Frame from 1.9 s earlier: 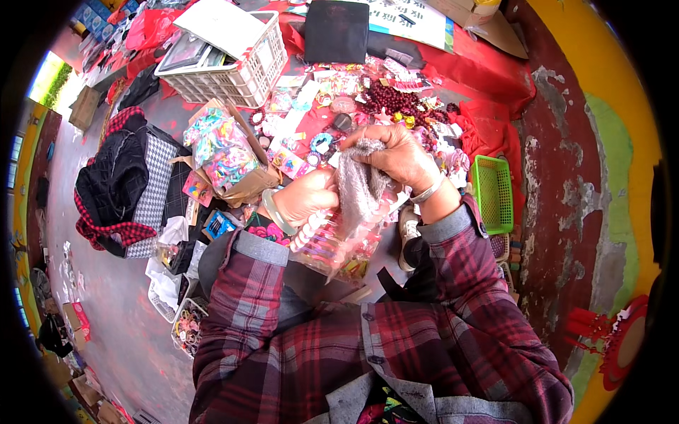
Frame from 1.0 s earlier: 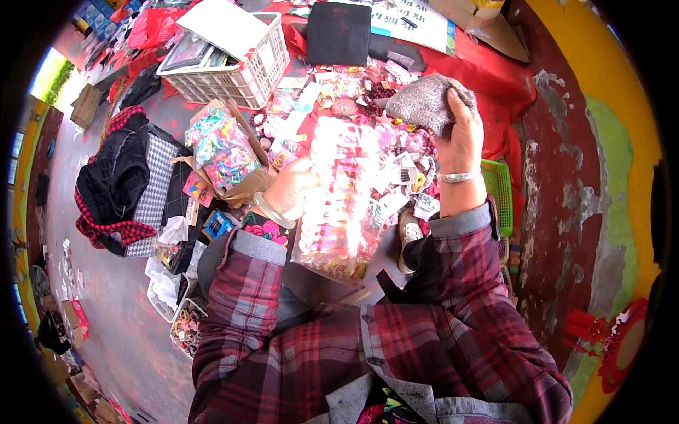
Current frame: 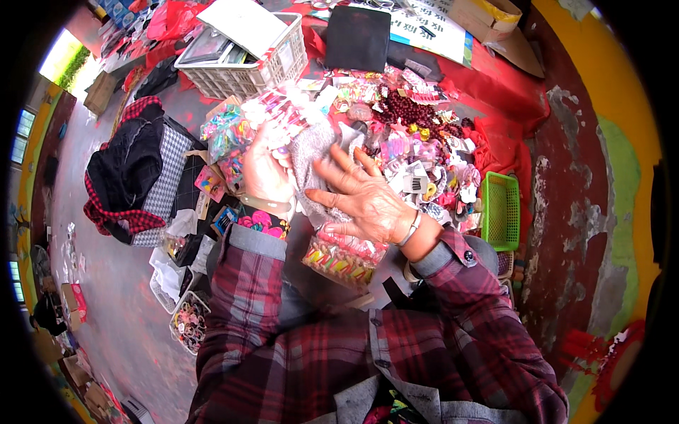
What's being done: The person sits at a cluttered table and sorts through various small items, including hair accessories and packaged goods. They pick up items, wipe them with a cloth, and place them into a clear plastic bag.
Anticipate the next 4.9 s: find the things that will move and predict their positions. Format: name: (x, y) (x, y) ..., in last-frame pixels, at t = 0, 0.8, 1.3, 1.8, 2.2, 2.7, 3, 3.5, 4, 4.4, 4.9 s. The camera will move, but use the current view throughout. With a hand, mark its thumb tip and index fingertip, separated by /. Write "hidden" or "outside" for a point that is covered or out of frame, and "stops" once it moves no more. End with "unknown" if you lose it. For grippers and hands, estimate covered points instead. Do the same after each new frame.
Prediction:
grey cloth: (318, 161) (363, 149) (352, 184) (382, 161) (388, 175) (402, 184) (424, 132) (373, 163) (386, 164) (388, 154) (392, 150)
clear packet of heart hair clips: (302, 143) (354, 189) (352, 199) (333, 172) (353, 158) (352, 185) (344, 180) (352, 194) (349, 188) (362, 193) (349, 201)
left hand: (265, 121)/(288, 109) (347, 171)/(360, 156) (357, 184)/(368, 156) (337, 155)/(324, 115) (364, 171)/(337, 118) (335, 169)/(350, 156) (329, 159)/(341, 145) (340, 179)/(354, 171) (333, 164)/(346, 150) (355, 168)/(365, 151) (357, 185)/(368, 162)
right hand: (332, 223)/(314, 191) (364, 140)/(372, 108) (344, 172)/(334, 143) (374, 134)/(372, 125) (378, 137)/(366, 141) (378, 150)/(368, 149) (433, 106)/(426, 92) (378, 127)/(367, 125) (384, 140)/(371, 119) (382, 128)/(383, 124) (392, 140)/(386, 115)

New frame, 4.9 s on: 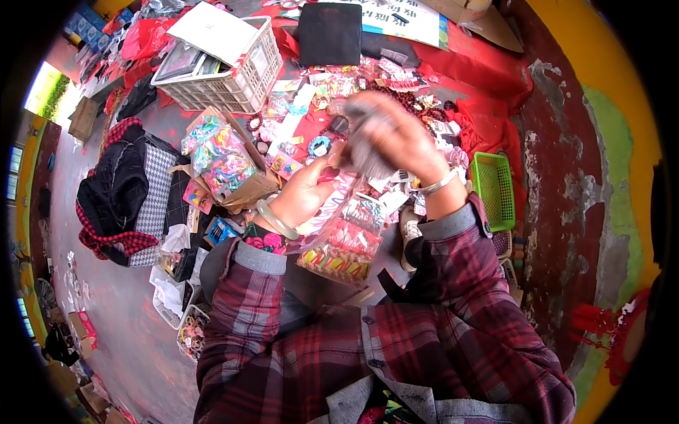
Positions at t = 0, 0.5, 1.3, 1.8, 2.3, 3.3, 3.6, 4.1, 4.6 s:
grey cloth: (367, 143) (346, 168) (353, 179) (363, 164) (413, 117) (376, 134) (382, 153) (385, 136) (326, 165)
clear packet of heart hair clips: (331, 199) (328, 212) (325, 214) (334, 221) (319, 158) (321, 156) (342, 179) (350, 175) (313, 160)
left hand: (337, 182)/(346, 157) (340, 186)/(352, 172) (335, 191)/(347, 180) (345, 196)/(357, 190) (299, 150)/(308, 141) (311, 160)/(315, 147) (326, 174)/(333, 166) (337, 182)/(352, 172) (299, 145)/(329, 142)
right hand: (366, 133)/(357, 108) (334, 156)/(343, 144) (336, 169)/(329, 148) (351, 132)/(353, 128) (423, 92)/(402, 89) (393, 105)/(369, 93) (372, 126)/(364, 102) (396, 101)/(392, 97) (325, 156)/(327, 122)

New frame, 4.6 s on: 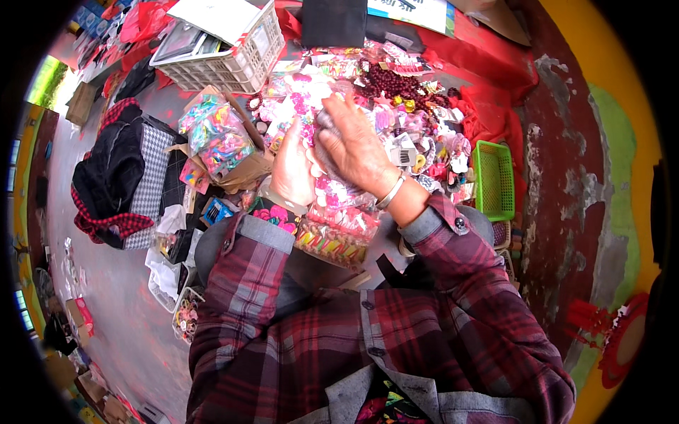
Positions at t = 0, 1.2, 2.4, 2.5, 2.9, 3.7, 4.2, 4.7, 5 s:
grey cloth: (327, 143) (320, 165) (362, 130) (362, 129) (382, 117) (370, 140) (362, 139) (357, 142) (365, 144)
clear packet of heart hair clips: (313, 138) (294, 116) (281, 109) (280, 111) (315, 120) (328, 144) (331, 145) (329, 149) (326, 149)
left hand: (299, 122)/(330, 119) (288, 119)/(308, 112) (266, 106)/(286, 99) (257, 109)/(269, 100) (304, 128)/(309, 113) (309, 125)/(315, 118) (311, 131)/(313, 121) (324, 137)/(322, 116) (318, 131)/(318, 116)
right hand: (326, 133)/(329, 98) (318, 150)/(314, 115) (350, 116)/(352, 94) (352, 118)/(352, 96) (384, 100)/(363, 81) (350, 127)/(350, 110) (342, 131)/(351, 110) (338, 131)/(346, 115) (343, 133)/(341, 119)

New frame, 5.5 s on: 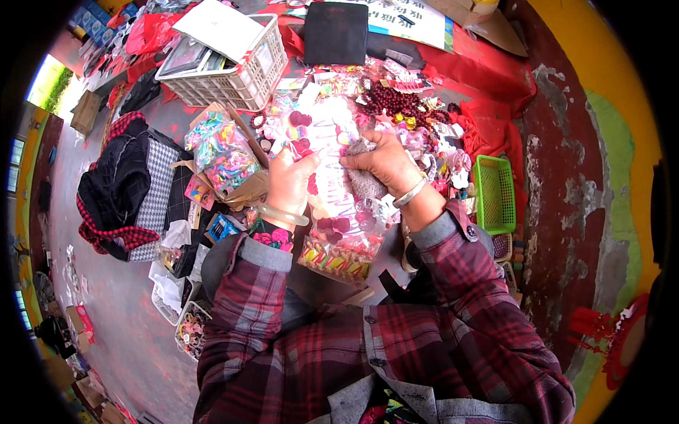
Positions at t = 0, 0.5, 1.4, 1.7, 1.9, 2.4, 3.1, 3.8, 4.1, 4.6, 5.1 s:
grey cloth: (364, 172) (383, 158) (375, 157) (371, 174) (373, 167) (364, 172) (326, 185) (381, 140) (325, 148) (334, 129) (317, 153)
clear packet of heart hair clips: (331, 170) (340, 181) (332, 181) (315, 175) (319, 167) (320, 161) (323, 145) (335, 155) (317, 127) (350, 175) (320, 157)
left hand: (319, 154)/(321, 136) (330, 156)/(335, 150) (314, 144)/(319, 137) (289, 131)/(299, 124) (308, 145)/(314, 130) (314, 150)/(314, 131) (306, 140)/(321, 129) (300, 136)/(327, 129) (287, 136)/(319, 126) (306, 140)/(339, 133) (284, 131)/(309, 121)
right hand: (343, 160)/(343, 147) (361, 146)/(358, 134) (354, 152)/(352, 136) (348, 167)/(344, 154) (352, 154)/(348, 142) (344, 156)/(346, 147) (328, 188)/(319, 166) (398, 112)/(379, 90) (315, 191)/(306, 155) (340, 156)/(331, 125) (329, 174)/(312, 156)

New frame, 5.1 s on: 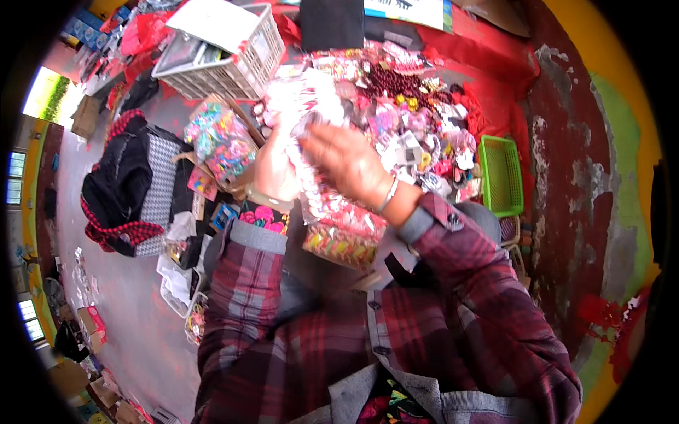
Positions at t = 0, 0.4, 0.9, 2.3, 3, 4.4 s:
grey cloth: (314, 136) (393, 134) (368, 192) hidden hidden hidden
clear packet of heart hair clips: (310, 138) (277, 132) (309, 147) (342, 211) (349, 214) (349, 214)
packet of colourful hair ties: (386, 114) (386, 114) (386, 114) (386, 114) (386, 114) (304, 117)
left hand: (279, 116)/(304, 105) (232, 115)/(255, 99) (265, 132)/(287, 127) (219, 136)/(233, 127) (233, 131)/(248, 124) (266, 112)/(296, 111)
right hand: (328, 157)/(309, 140) (386, 96)/(377, 110) (353, 157)/(343, 159) (368, 234)/(353, 212) (394, 163)/(394, 158) (339, 153)/(315, 141)

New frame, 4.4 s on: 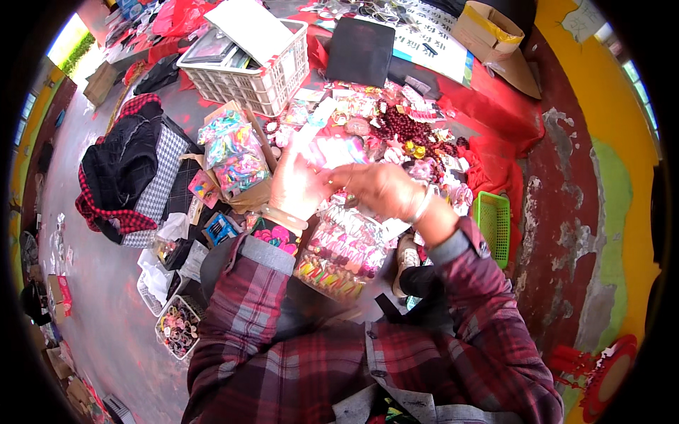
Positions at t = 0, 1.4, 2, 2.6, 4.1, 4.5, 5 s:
grey cloth: hidden (408, 201) (409, 194) (395, 197) (426, 196) (529, 234) (482, 267)
packet of colourful hair ties: (334, 154) (349, 169) (355, 160) (354, 159) (376, 161) (518, 190) (468, 233)
left hand: (296, 139)/(323, 144) (326, 161)/(330, 152) (334, 165)/(339, 146) (321, 162)/(330, 150) (302, 161)/(304, 163) (311, 168)/(313, 169) (315, 175)/(316, 175)
right hand: (356, 192)/(335, 177) (393, 167)/(384, 167) (399, 163)/(392, 160) (392, 165)/(385, 162) (418, 173)/(417, 171) (533, 210)/(531, 208) (484, 244)/(480, 248)

